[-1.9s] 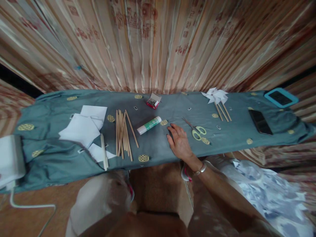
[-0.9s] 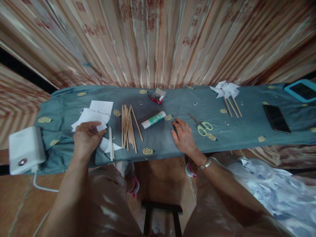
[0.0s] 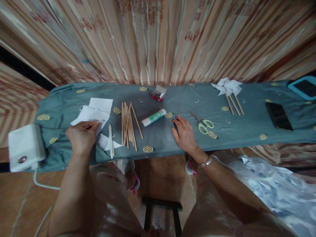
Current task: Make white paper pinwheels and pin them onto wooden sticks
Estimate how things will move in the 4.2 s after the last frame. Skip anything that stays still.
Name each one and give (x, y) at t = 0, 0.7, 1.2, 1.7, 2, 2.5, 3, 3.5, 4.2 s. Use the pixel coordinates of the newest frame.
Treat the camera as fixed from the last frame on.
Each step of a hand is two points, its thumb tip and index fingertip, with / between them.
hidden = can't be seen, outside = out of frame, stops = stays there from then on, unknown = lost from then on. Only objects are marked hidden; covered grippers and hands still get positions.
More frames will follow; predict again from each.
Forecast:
white paper square: (90, 118) (95, 121) (157, 125) (174, 131) (177, 132) (179, 131) (178, 130) stops
left hand: (99, 123)/(97, 124) (88, 121)/(86, 120) (144, 126)/(138, 126) (164, 131)/(159, 125) (164, 133)/(161, 125) (170, 140)/(171, 138) (168, 134)/(169, 129) (177, 153)/(179, 138) (177, 153)/(178, 136)
right hand: (172, 128)/(171, 121) (172, 128)/(171, 121) (174, 129)/(175, 117) (178, 141)/(174, 130) (180, 142)/(174, 140) (180, 139)/(178, 139) (180, 130)/(181, 134) (180, 129)/(181, 133) (179, 128)/(180, 132)

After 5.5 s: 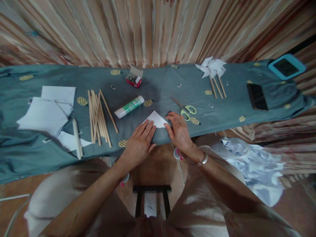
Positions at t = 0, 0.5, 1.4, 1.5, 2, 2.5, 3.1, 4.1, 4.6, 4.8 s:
white paper square: (155, 120) (154, 122) (155, 123) (154, 121) (157, 128) (155, 129) (153, 128) (151, 124) stops
left hand: (155, 143)/(156, 128) (143, 141)/(141, 130) (152, 134)/(159, 122) (154, 134)/(159, 127) (151, 135)/(153, 135) (151, 140)/(152, 139) (147, 135)/(147, 137) (155, 148)/(158, 133) stops
right hand: (165, 123)/(164, 119) (171, 125)/(168, 122) (159, 132)/(159, 135) (158, 133)/(159, 136) (172, 135)/(162, 131) (166, 132)/(162, 134) (161, 125)/(159, 124) (156, 123)/(154, 122) stops

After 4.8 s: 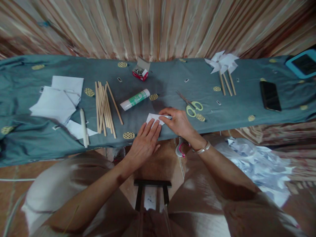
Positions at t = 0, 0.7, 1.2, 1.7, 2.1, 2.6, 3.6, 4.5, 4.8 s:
white paper square: (155, 118) (156, 119) (154, 122) (155, 121) (155, 123) (152, 117) (137, 93) (135, 88) (136, 89)
green-handled scissors: (190, 105) (190, 105) (190, 105) (190, 105) (190, 105) (190, 105) (179, 100) (153, 114) (153, 115)
left hand: (158, 143)/(161, 127) (157, 142)/(160, 127) (140, 150)/(144, 134) (140, 152)/(143, 134) (148, 132)/(142, 115) (154, 117)/(149, 122) (134, 94)/(132, 93) (131, 88)/(130, 88) (132, 90)/(131, 89)
right hand: (160, 117)/(158, 116) (163, 119)/(163, 110) (171, 117)/(168, 110) (168, 121)/(165, 118) (169, 117)/(166, 117) (169, 106)/(166, 104) (181, 107)/(182, 103) (153, 123)/(149, 117) (152, 123)/(149, 117)

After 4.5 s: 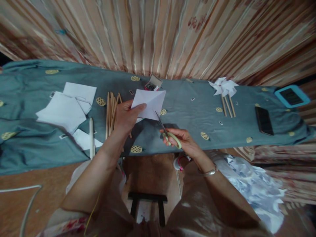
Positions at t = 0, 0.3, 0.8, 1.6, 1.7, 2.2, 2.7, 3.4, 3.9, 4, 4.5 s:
white paper square: (149, 104) (150, 105) (150, 106) (151, 107) (151, 107) (152, 108) (152, 108) (153, 108) (153, 109) (153, 109) (157, 113)
green-handled scissors: (166, 132) (166, 133) (165, 133) (165, 133) (165, 133) (164, 132) (164, 132) (164, 131) (164, 132) (165, 131) (193, 124)
left hand: (146, 105)/(144, 103) (147, 106)/(146, 104) (148, 107)/(147, 105) (148, 108)/(147, 106) (148, 108)/(147, 106) (149, 109)/(148, 108) (149, 110)/(147, 112) (150, 111)/(147, 112) (150, 112)/(148, 113) (150, 112)/(148, 113) (153, 113)/(151, 112)
right hand: (166, 141)/(159, 133) (165, 141)/(160, 133) (165, 142)/(160, 134) (165, 142)/(160, 134) (165, 142)/(160, 135) (164, 142)/(160, 133) (164, 141)/(160, 133) (164, 141)/(160, 133) (164, 141)/(160, 133) (164, 142)/(160, 134) (190, 133)/(183, 127)

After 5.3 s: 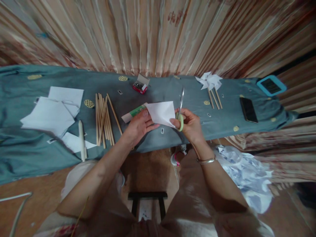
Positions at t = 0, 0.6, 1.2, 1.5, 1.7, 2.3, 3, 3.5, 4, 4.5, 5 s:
white paper square: (161, 113) (150, 111) (136, 102) (137, 102) (139, 103) (140, 103) (140, 104) (141, 105) (142, 106) (144, 107) (145, 107)
green-handled scissors: (180, 112) (168, 111) (158, 127) (157, 134) (158, 133) (158, 133) (158, 132) stops
left hand: (151, 113)/(156, 111) (157, 120)/(153, 116) (143, 107)/(138, 106) (143, 107)/(139, 106) (146, 108)/(141, 108) (146, 109)/(142, 108) (146, 112)/(142, 111) (147, 113)/(143, 112) (147, 114)/(144, 113) stops
right hand: (168, 121)/(174, 114) (156, 118)/(162, 112) (155, 133)/(153, 130) (157, 144)/(153, 139) (156, 142)/(153, 137) (156, 143)/(153, 137) (156, 141)/(153, 136) stops

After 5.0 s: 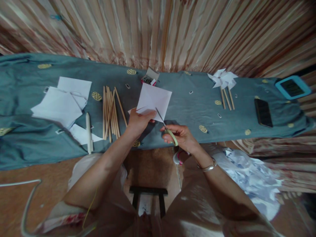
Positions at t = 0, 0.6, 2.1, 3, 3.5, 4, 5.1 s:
white paper square: (154, 102) (154, 103) (161, 111) (170, 123) (173, 122) (188, 110) (151, 93)
green-handled scissors: (166, 127) (166, 127) (193, 116) (197, 113) (201, 111) (223, 106) (162, 129)
left hand: (157, 112)/(153, 111) (158, 112)/(154, 112) (161, 116)/(155, 114) (168, 123)/(163, 124) (164, 126)/(160, 129) (157, 114)/(157, 116) (148, 95)/(148, 96)
right hand: (162, 139)/(160, 132) (162, 138)/(160, 131) (189, 121)/(183, 119) (184, 121)/(186, 113) (188, 118)/(192, 112) (202, 111)/(208, 107) (156, 136)/(154, 133)

